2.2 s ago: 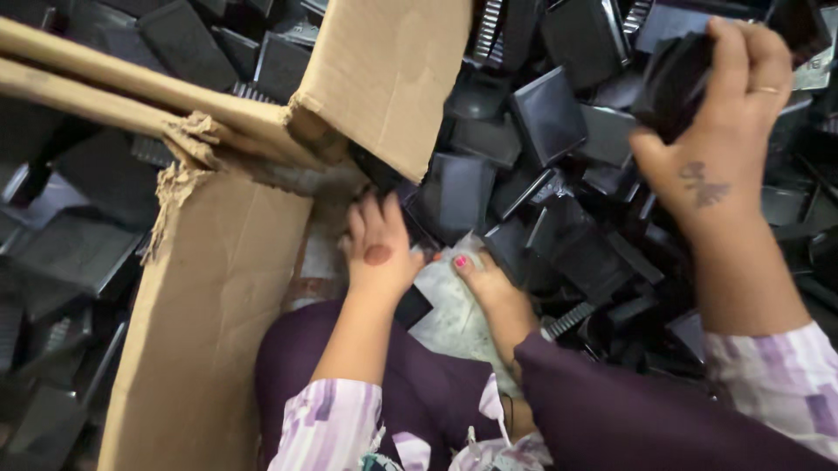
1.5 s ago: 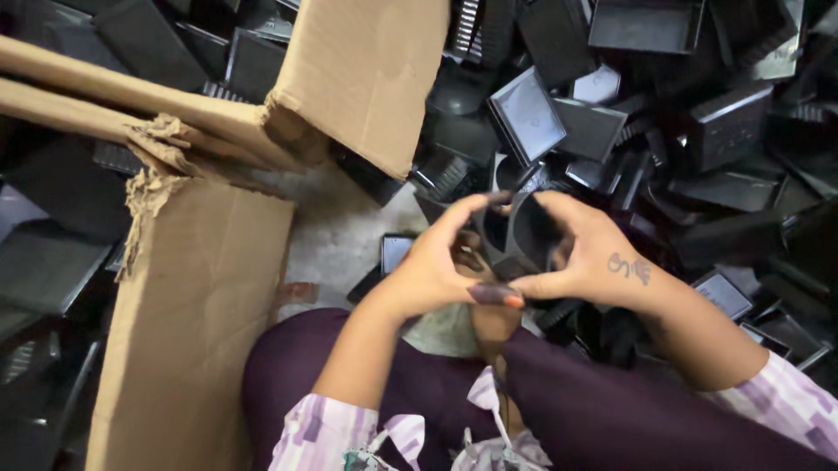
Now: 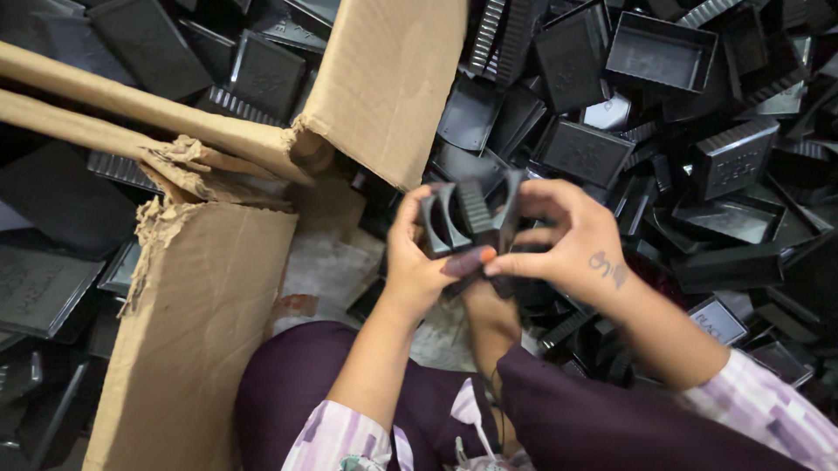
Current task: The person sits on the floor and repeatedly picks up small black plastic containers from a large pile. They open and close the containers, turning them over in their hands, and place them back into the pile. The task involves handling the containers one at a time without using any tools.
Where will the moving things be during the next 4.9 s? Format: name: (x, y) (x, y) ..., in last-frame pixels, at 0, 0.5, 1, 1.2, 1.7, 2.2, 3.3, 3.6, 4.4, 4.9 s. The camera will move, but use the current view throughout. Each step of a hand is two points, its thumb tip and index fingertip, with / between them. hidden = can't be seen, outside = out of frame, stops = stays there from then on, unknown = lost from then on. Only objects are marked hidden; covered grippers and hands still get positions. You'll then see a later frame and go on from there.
nested black plastic container bases: (449, 220) (451, 223) (424, 237) (442, 247) (457, 243) (455, 251) (429, 255) (445, 252) (468, 229) (506, 229)
black ribbed container lid: (498, 213) (487, 216) (560, 314) (345, 39) hidden hidden hidden hidden hidden hidden
black ribbed container lid: (572, 59) (572, 59) (572, 59) (564, 74) (542, 113) (491, 204) (540, 279) hidden hidden hidden
black ribbed container lid: hidden hidden hidden hidden (577, 62) (577, 62) (577, 62) (577, 62) (491, 220) (516, 218)
left hand: (488, 256)/(455, 191) (488, 259)/(458, 196) (396, 210)/(429, 193) (409, 217)/(429, 211) (454, 215)/(451, 195) (463, 224)/(445, 180) (402, 201)/(427, 207) (431, 216)/(445, 195) (481, 254)/(465, 180) (471, 235)/(455, 193)
right hand: (500, 266)/(512, 192) (498, 277)/(484, 203) (546, 323)/(535, 292) (565, 67)/(530, 54) (563, 129)/(542, 83) (510, 254)/(504, 190) (566, 282)/(568, 266) (555, 160)/(567, 90) (505, 267)/(497, 208) (516, 254)/(517, 207)

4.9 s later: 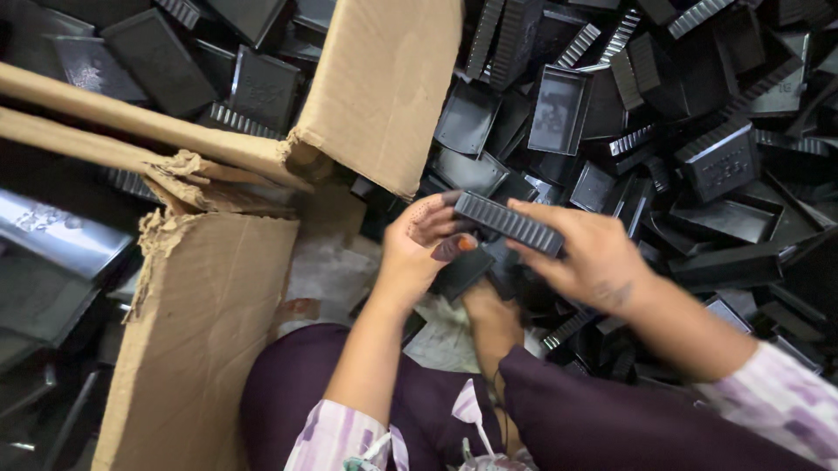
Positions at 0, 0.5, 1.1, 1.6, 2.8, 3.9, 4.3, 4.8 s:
nested black plastic container bases: (505, 232) (410, 14) hidden hidden hidden hidden hidden hidden
black ribbed container lid: (508, 222) (419, 12) hidden hidden hidden hidden hidden hidden
black ribbed container lid: (469, 171) (469, 171) (482, 167) (505, 179) (479, 232) hidden hidden hidden
black plastic container base: (382, 216) (390, 226) (415, 217) (430, 220) (460, 225) hidden hidden hidden
black ribbed container lid: hidden hidden hidden hidden hidden (411, 249) (420, 251) (436, 243)
black plastic container base: hidden hidden hidden hidden hidden (430, 211) (444, 221) (465, 212)
left hand: (471, 238)/(456, 197) (430, 237)/(364, 211) (446, 224)/(413, 202) (462, 220)/(421, 196) (461, 237)/(449, 189) (391, 245)/(375, 236) (431, 223)/(415, 202) (419, 202)/(432, 199)
right hand: (516, 256)/(516, 209) (599, 82)/(586, 39) (501, 199)/(493, 138) (493, 226)/(510, 154) (478, 273)/(483, 200) (443, 245)/(438, 190) (462, 240)/(453, 199) (462, 283)/(454, 230)

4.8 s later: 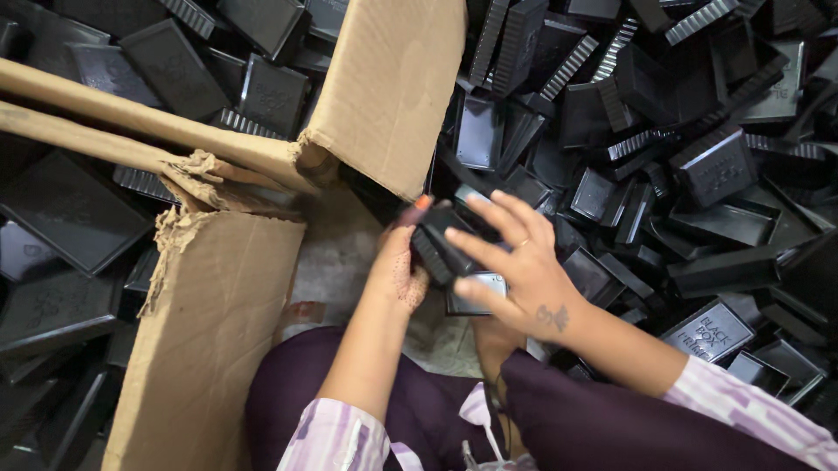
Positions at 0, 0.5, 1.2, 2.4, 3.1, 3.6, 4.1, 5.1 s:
black ribbed container lid: (440, 249) (445, 252) (458, 266) (528, 311) hidden hidden hidden hidden
black plastic container base: (469, 216) (473, 249) (480, 259) (528, 311) hidden hidden hidden hidden
black ribbed container lid: hidden hidden hidden hidden (475, 218) (508, 236) (505, 242) (479, 241)
black plastic container base: hidden hidden hidden hidden (437, 260) (436, 260) (463, 259) (469, 241)
left hand: (423, 207)/(435, 205) (437, 208)/(461, 216) (461, 224)/(476, 220) (460, 267)/(452, 263) (431, 242)/(378, 198) (409, 262)/(403, 215) (471, 273)/(466, 241) (486, 261)/(470, 204)
right hand: (466, 287)/(458, 234) (483, 304)/(475, 201) (484, 303)/(474, 206) (528, 307)/(537, 286) (501, 230)/(482, 198) (540, 271)/(504, 205) (510, 285)/(517, 217) (491, 291)/(496, 209)

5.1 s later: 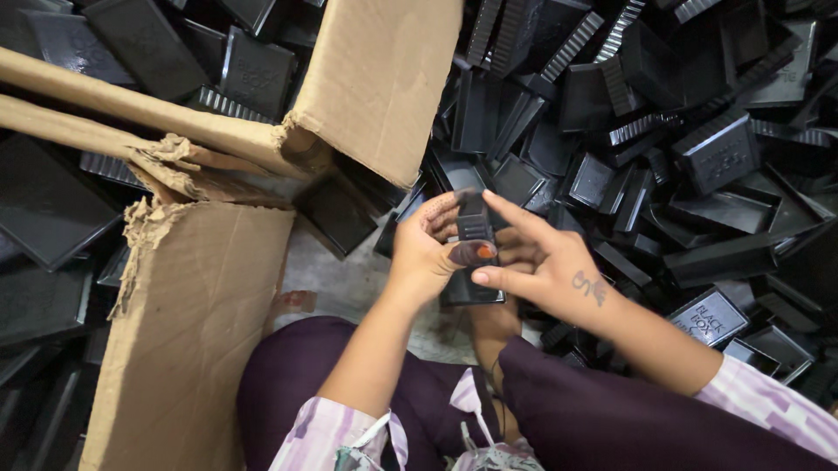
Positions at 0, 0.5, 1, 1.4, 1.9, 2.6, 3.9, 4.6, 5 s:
black ribbed container lid: (475, 229) (511, 239) hidden hidden hidden hidden hidden hidden hidden
black plastic container base: (465, 229) (509, 250) hidden hidden hidden hidden hidden hidden hidden
black plastic container base: hidden (424, 228) (422, 214) (465, 302) (466, 249) (471, 227) (522, 302) hidden hidden
black ribbed container lid: hidden hidden hidden (496, 215) (498, 220) (505, 226) (522, 300) hidden hidden
black ribbed container lid: hidden hidden hidden hidden hidden hidden hidden (434, 226) (456, 249)
left hand: (482, 249)/(466, 190) (447, 270)/(419, 210) (432, 240)/(396, 183) (456, 300)/(443, 234) (461, 255)/(444, 204) (477, 261)/(466, 190) (448, 218)/(450, 185) (452, 245)/(430, 202) (452, 204)/(453, 196)
right hand: (487, 280)/(493, 196) (533, 271)/(526, 240) (494, 190)/(500, 170) (536, 225)/(531, 206) (526, 232)/(497, 191) (510, 269)/(510, 199) (537, 297)/(522, 274) (443, 222)/(448, 174) (482, 208)/(481, 191)

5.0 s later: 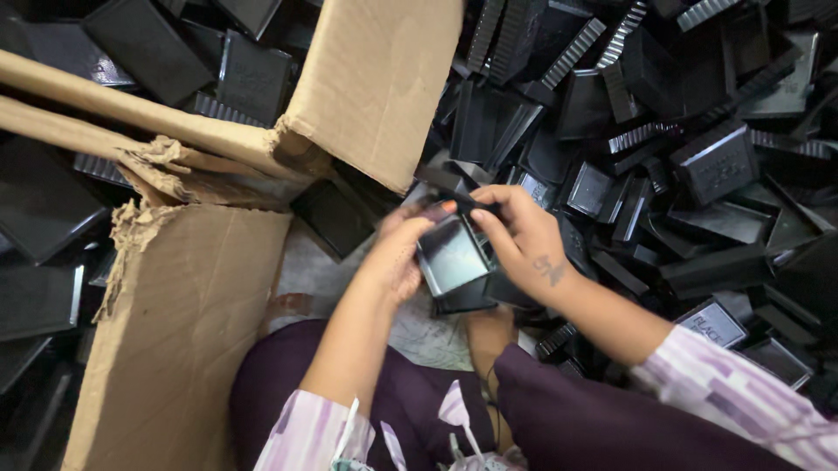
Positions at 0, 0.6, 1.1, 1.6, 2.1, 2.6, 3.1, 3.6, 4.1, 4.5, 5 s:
small glossy black container: (465, 297) (465, 297) (465, 297) (465, 297) (465, 297) (465, 297) (465, 297) (465, 297) (436, 327) (434, 330) hidden
black ribbed container lid: (453, 255) (505, 280) (460, 237) (471, 242) (433, 335) (448, 310) (523, 311) hidden hidden hidden hidden
black plastic container base: (454, 190) (489, 222) (477, 233) (481, 244) (433, 335) (448, 310) (523, 311) hidden hidden hidden hidden
black ribbed container lid: hidden hidden hidden hidden hidden hidden hidden (434, 219) (401, 208) (404, 202) (447, 255)
left hand: (450, 210)/(451, 202) (435, 205)/(485, 197) (449, 202)/(475, 199) (485, 257)/(492, 230) (449, 303)/(455, 273) (426, 340)/(425, 307) (435, 240)/(432, 227) (439, 254)/(410, 196) (422, 218)/(396, 183) (357, 166)/(373, 171) (424, 205)/(464, 203)
right hand: (479, 215)/(478, 197) (510, 186)/(496, 178) (482, 294)/(484, 180) (483, 299)/(481, 205) (500, 351)/(467, 278) (465, 322)/(463, 294) (500, 327)/(496, 297) (471, 270)/(484, 230) (468, 321)/(425, 290) (445, 316)/(421, 296) (499, 273)/(490, 220)

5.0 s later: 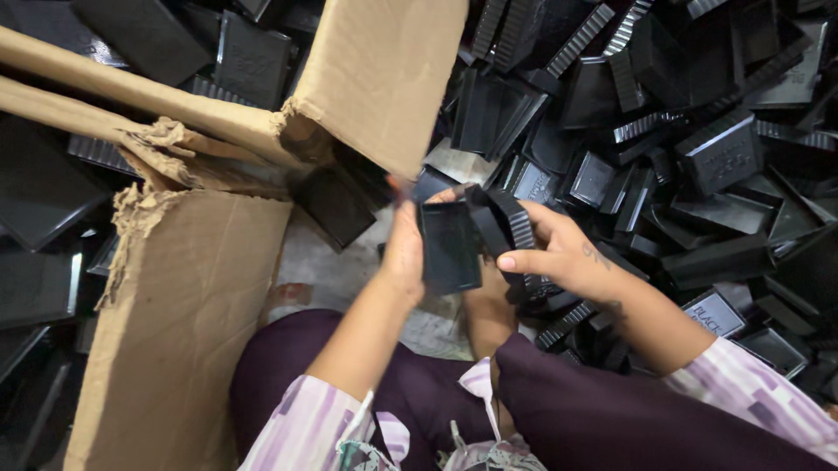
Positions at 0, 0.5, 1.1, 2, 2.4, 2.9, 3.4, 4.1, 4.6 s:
black ribbed container lid: (449, 246) (457, 272) (461, 281) (433, 243) (431, 243) (440, 252) (444, 260) (446, 242) hidden
black ribbed plastic container: (503, 225) (493, 222) (492, 232) (518, 309) hidden hidden hidden hidden hidden
black plastic container base: (436, 184) (436, 184) (436, 184) (436, 184) (436, 184) (447, 227) (442, 238) (441, 260) hidden
left hand: (426, 195)/(467, 193) (494, 239)/(479, 198) (496, 270)/(487, 201) (417, 190)/(427, 172) (415, 186)/(426, 169) (422, 181)/(419, 195) (415, 184)/(441, 192) (380, 179)/(406, 214) (430, 218)/(384, 181)
right hand: (502, 264)/(493, 211) (489, 275)/(497, 199) (495, 295)/(504, 200) (536, 320)/(505, 278) (452, 175)/(454, 142) (449, 243)/(447, 207) (459, 255)/(451, 210) (462, 286)/(469, 262) (583, 164)/(539, 112)

